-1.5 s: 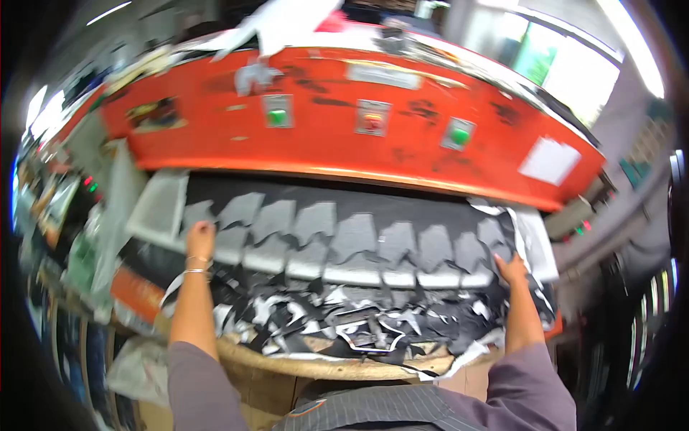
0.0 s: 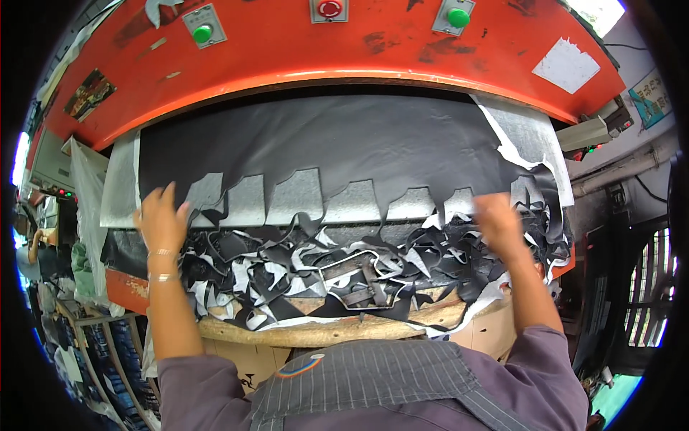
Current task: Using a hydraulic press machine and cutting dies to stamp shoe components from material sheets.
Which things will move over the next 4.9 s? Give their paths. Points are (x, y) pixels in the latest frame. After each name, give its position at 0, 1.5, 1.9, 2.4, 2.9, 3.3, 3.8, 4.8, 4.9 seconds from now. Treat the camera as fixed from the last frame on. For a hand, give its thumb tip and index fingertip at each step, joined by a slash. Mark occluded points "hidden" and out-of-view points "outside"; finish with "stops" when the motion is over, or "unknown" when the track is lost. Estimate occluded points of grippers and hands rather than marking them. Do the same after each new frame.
metal cutting die: (353, 280) (468, 166) (467, 166) (475, 177) (475, 177) (475, 177) (475, 177) (451, 152) (437, 157)
black leather sheet: (334, 151) (398, 154) stops
sliding press table with wooden handle: (339, 259) (339, 259) (339, 259) (339, 259) (339, 259) (364, 221) (370, 233) (381, 250) (381, 250)
left hand: (183, 207)/(170, 185) (476, 220)/(462, 185) (475, 218)/(459, 182) (461, 220)/(443, 186) (178, 189)/(140, 177) (418, 329)/(413, 320) (433, 326)/(423, 323) (507, 293)/(506, 281) (491, 260)/(481, 239)
right hand: (481, 217)/(476, 206) (496, 190)/(499, 173) (498, 188)/(502, 174) (501, 201)/(509, 177) (514, 168)/(536, 150) (458, 334)/(466, 308) (469, 320)/(472, 300) (455, 189)/(460, 159) (441, 188)/(448, 159)

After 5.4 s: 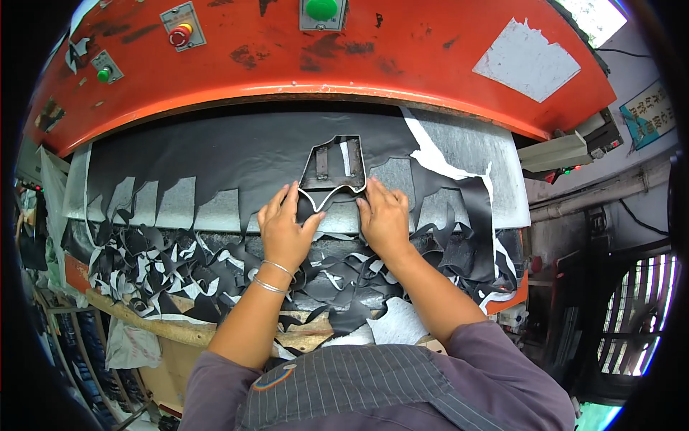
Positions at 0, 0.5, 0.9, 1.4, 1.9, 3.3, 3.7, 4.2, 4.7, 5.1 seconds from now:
metal cutting die: (334, 168) (338, 184) (338, 184) (338, 184) (338, 184) (274, 169) (274, 175) (253, 201) hidden hidden
sliding press table with wooden handle: (291, 264) (291, 264) (291, 264) (269, 256) (276, 258) (261, 265) stops
left hand: (319, 215)/(293, 185) (310, 229)/(270, 183) (86, 165)/(63, 169) (284, 357)/(281, 351) (288, 346)/(281, 339) (262, 218)/(231, 193) (262, 219)/(236, 195) (176, 193)/(167, 178) (96, 213)/(109, 217) (158, 302)/(160, 296)
right hand: (361, 202)/(369, 182) (368, 210)/(379, 190) (305, 130)/(349, 113) (317, 365)/(322, 346) (298, 324)/(311, 300) (299, 204)/(308, 174) (299, 207)/(306, 179) (317, 167)/(364, 115) (318, 250)/(352, 240) (273, 336)/(297, 316)

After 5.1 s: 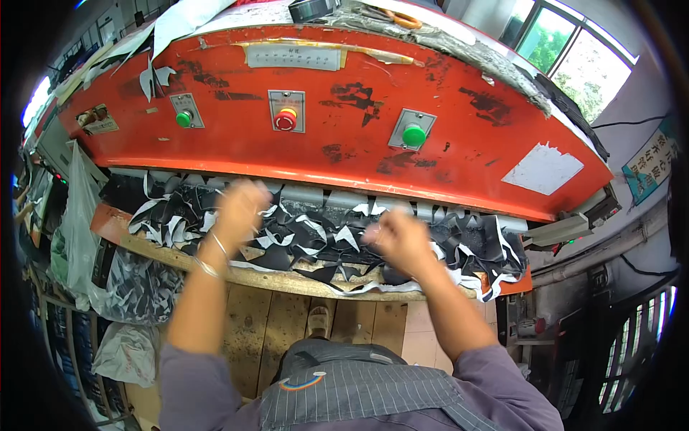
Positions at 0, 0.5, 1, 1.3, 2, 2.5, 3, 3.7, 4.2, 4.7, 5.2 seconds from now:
metal cutting die: hidden hidden (361, 139) (368, 136) (334, 139) (313, 138) (317, 138) (308, 160) (308, 160) (308, 160) (321, 147)
sliding press table with wooden handle: (312, 234) (327, 228) (305, 261) (305, 261) (305, 261) (305, 261) (305, 261) (305, 261) (287, 229) (287, 224) (272, 228)
left hand: (266, 198)/(261, 201) (348, 292)/(330, 282) (332, 207)/(318, 179) (344, 173)/(334, 141) (318, 185)/(310, 171) (291, 175)/(279, 143) (288, 170)/(281, 139) (224, 96)/(229, 98) (241, 284)/(243, 257) (249, 281)/(246, 263) (301, 174)/(293, 141)
right hand: (365, 236)/(383, 223) (366, 300)/(370, 281) (328, 167)/(346, 150) (347, 155)/(355, 142) (313, 158)/(327, 142) (319, 161)/(334, 136) (326, 165)/(343, 145) (382, 102)/(405, 94) (262, 285)/(272, 254) (268, 287)/(274, 269) (299, 153)/(319, 136)

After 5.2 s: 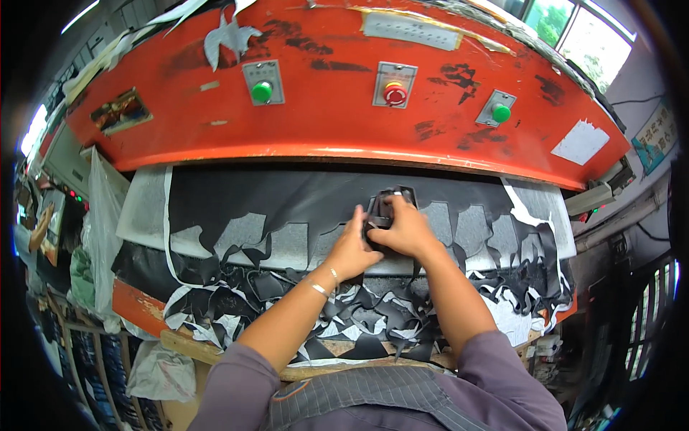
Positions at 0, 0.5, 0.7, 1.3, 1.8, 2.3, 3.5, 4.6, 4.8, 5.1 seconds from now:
metal cutting die: (391, 208) (354, 195) (334, 194) (337, 194) (338, 194) hidden (339, 195) (282, 191) (287, 188) (288, 187)
cut shoe piece, white backing: hidden (410, 346) (342, 326) stops
left hand: (379, 253)/(357, 206) (388, 357)/(398, 343) (343, 274)/(325, 245) (321, 231)/(304, 203) (321, 232)/(301, 198) (248, 174)/(241, 183) (312, 283)/(302, 243) (261, 238)/(246, 209) (260, 228)/(245, 196) (256, 227)/(249, 196)
right hand: (377, 232)/(391, 199) (330, 230)/(348, 192) (313, 222)/(331, 191) (359, 234)/(368, 209) (357, 232)/(368, 206) (566, 142)/(590, 144) (314, 226)/(340, 194) (303, 214)/(318, 185) (309, 225)/(323, 197) (309, 228)/(323, 197)

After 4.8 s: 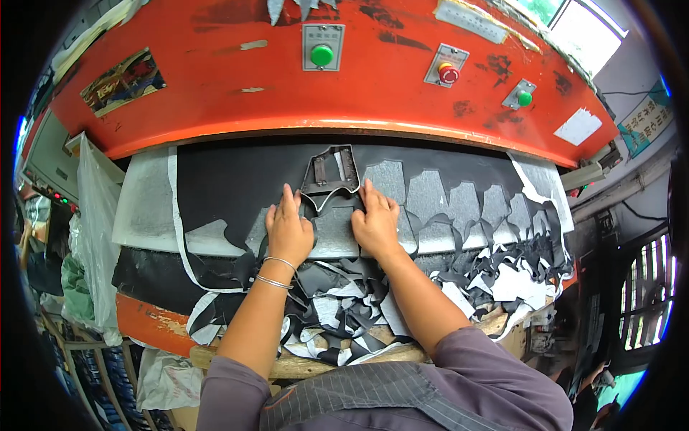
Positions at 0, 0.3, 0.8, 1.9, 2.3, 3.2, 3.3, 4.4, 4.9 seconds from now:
metal cutting die: (331, 175) (332, 173) (333, 177) (323, 193) (318, 201) (300, 186) (276, 169) (274, 173) (278, 203)
sliding press table with wooden handle: (344, 282) (344, 282) (344, 282) (343, 277) (329, 282) stops
cut shoe piece, white backing: hidden hidden hidden hidden hidden (340, 266) (368, 327) (348, 313) (348, 313)
left hand: (302, 220)/(284, 185) (299, 219)/(288, 185) (301, 217)/(289, 180) (322, 373)/(314, 373) (317, 378)/(312, 374) (340, 285)/(345, 277) (340, 348)/(361, 332) (248, 217)/(240, 182) (256, 217)/(251, 196)
right hand: (358, 212)/(370, 182) (359, 216)/(371, 182) (358, 213)/(375, 182) (358, 386)/(363, 373) (310, 272)/(327, 235) (286, 214)/(308, 177) (261, 198)/(281, 163) (301, 213)/(310, 185) (404, 186)/(424, 153)

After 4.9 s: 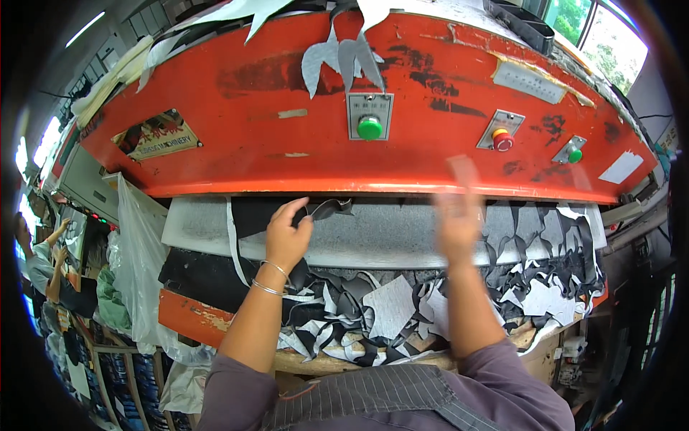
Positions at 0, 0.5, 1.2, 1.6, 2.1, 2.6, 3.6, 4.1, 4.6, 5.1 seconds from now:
metal cutting die: (328, 208) hidden hidden (323, 189) (319, 201) (271, 195) (274, 194) (275, 195) stops
sliding press table with wooden handle: (371, 289) (371, 289) (341, 297) (320, 290) stops
cut shoe piece, white backing: hidden hidden hidden hidden (338, 244) (373, 303) stops
left hand: (307, 219)/(304, 200) (363, 248)/(340, 259) (296, 361)/(289, 361) (307, 272)/(302, 248) (345, 254)/(345, 250) (271, 246)/(258, 221) (259, 224)/(243, 198) (267, 224)/(249, 200) (271, 226)/(257, 207) (271, 231)/(253, 208)
right hand: (440, 191)/(456, 163) (604, 185)/(611, 180) (302, 263)/(320, 232) (306, 213)/(328, 180) (318, 230)/(324, 187) (293, 236)/(274, 194) (300, 196)/(292, 175) (303, 192)/(292, 175) (306, 195)/(295, 178) (308, 197)/(297, 178)

